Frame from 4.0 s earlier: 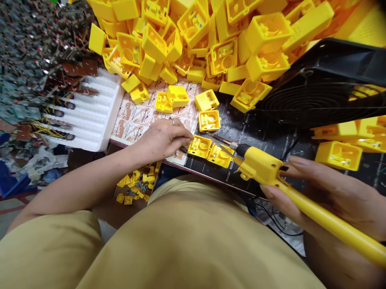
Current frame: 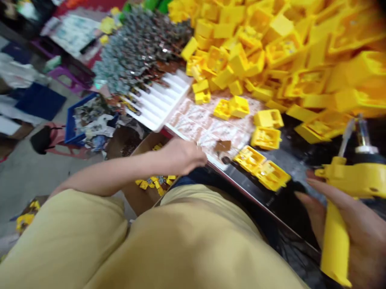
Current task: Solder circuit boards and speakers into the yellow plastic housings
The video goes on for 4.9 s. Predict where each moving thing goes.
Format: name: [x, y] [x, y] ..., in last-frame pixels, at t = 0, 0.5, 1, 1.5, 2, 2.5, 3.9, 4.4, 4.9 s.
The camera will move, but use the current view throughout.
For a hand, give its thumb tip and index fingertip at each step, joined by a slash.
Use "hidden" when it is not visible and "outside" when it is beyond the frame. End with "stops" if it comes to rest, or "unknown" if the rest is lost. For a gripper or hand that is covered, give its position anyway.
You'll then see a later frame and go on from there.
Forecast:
yellow soldering gun: [353, 180] [358, 178] [365, 176] outside outside outside [341, 223] [312, 209] [359, 221]
circuit board with wired speaker: hidden [122, 87] [257, 152] [290, 172] [281, 182] [283, 190] hidden hidden hidden
left hand: [199, 160]/[199, 163] [133, 89]/[130, 88] [279, 143]/[267, 141] [278, 165]/[282, 157] [300, 160]/[291, 163] [311, 175]/[292, 176] [249, 155]/[243, 156] stops

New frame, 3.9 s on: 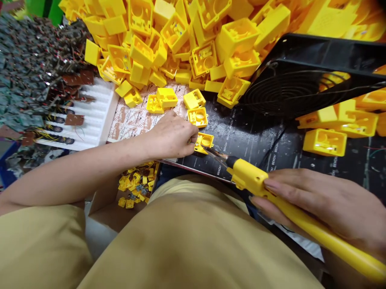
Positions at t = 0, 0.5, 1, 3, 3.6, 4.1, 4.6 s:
yellow soldering gun: [250, 177] [235, 173] [263, 167] [280, 153] [271, 160] [243, 168] [247, 166]
left hand: [190, 143]/[188, 145] [191, 143]/[187, 144] [190, 142]/[187, 143] [187, 156]/[191, 142] [193, 134]/[191, 136] [194, 135]/[190, 136] [196, 134]/[190, 135]
right hand: [255, 195]/[258, 184] [246, 195]/[247, 192] [264, 186]/[276, 183] [265, 181]/[301, 154] [274, 180]/[297, 157] [250, 186]/[253, 163] unknown

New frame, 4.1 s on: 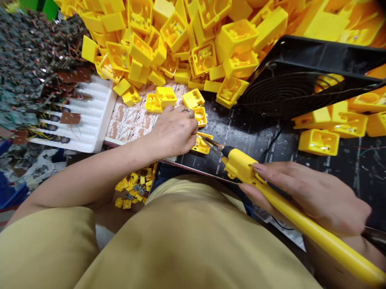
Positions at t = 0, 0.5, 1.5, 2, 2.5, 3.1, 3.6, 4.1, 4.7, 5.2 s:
yellow soldering gun: [242, 167] [246, 165] [253, 162] [232, 125] [216, 97] [239, 126] [248, 130] [250, 130] [225, 127] [216, 131]
yellow plastic housing: [200, 117] [200, 117] [200, 117] [200, 117] [193, 118] [214, 143] [214, 150] [211, 150] [208, 153] [205, 155]
yellow plastic housing: [194, 100] [194, 100] [194, 100] [194, 100] [194, 100] [196, 104] [191, 125] [185, 147] [192, 152] [193, 146]
left hand: [194, 134]/[189, 135] [195, 134]/[189, 134] [194, 134]/[190, 133] [192, 150]/[201, 140] [170, 117]/[179, 108] [197, 114]/[199, 95] [192, 151]/[215, 134] [177, 149]/[201, 127] [188, 161]/[193, 135] [63, 122]/[63, 125]

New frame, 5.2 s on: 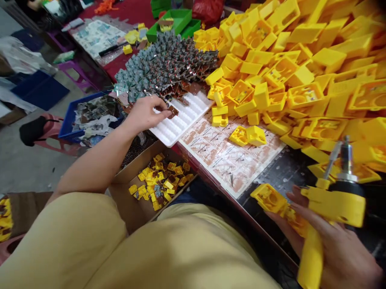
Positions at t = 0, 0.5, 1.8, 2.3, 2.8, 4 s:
yellow soldering gun: [335, 206] [351, 209] hidden hidden [380, 279] hidden
circuit board with wired speaker: [171, 112] [254, 196] [247, 177] hidden hidden [259, 186]
left hand: [170, 111]/[166, 112] [283, 186]/[273, 181] [254, 183]/[252, 185] [254, 186]/[256, 188] [262, 181]/[258, 182] [273, 182]/[268, 183]
right hand: [279, 210]/[288, 193] [272, 209]/[280, 201] unknown

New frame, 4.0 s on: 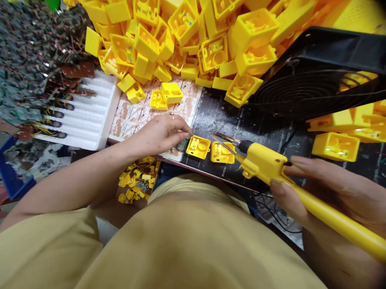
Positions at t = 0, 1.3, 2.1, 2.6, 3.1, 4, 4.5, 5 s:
yellow soldering gun: hidden [239, 176] [250, 150] [256, 135] [244, 132] [249, 131] [211, 132] [227, 129]
yellow plastic housing: [172, 93] [172, 93] [172, 93] [172, 93] [172, 93] [193, 142] [199, 147] [208, 149]
yellow plastic housing: [159, 100] [159, 100] [159, 100] [159, 100] [159, 100] [159, 100] [169, 122] [179, 149]
left hand: [189, 135]/[192, 137] [188, 146]/[185, 149] [189, 146]/[185, 148] [191, 152]/[196, 136] [162, 114]/[165, 87] [195, 151]/[206, 126] [179, 128]/[175, 114] [186, 150]/[188, 127]

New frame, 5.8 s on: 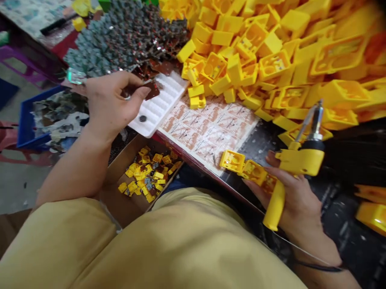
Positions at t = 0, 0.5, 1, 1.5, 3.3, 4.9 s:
yellow soldering gun: [279, 158] [263, 150] [313, 175] [296, 163] hidden [306, 198]
yellow plastic housing: [273, 185] [278, 184] [283, 182] [279, 187] [289, 186] [289, 186]
yellow plastic housing: [256, 174] [257, 174] [259, 174] [257, 173] [267, 175] [267, 175]
circuit board with wired speaker: [151, 90] [204, 133] [206, 129] [193, 144] hidden [210, 160]
left hand: [151, 90]/[145, 89] [201, 131]/[198, 130] [206, 131]/[206, 130] [195, 136]/[193, 133] [223, 156]/[217, 157] [222, 152]/[221, 152]

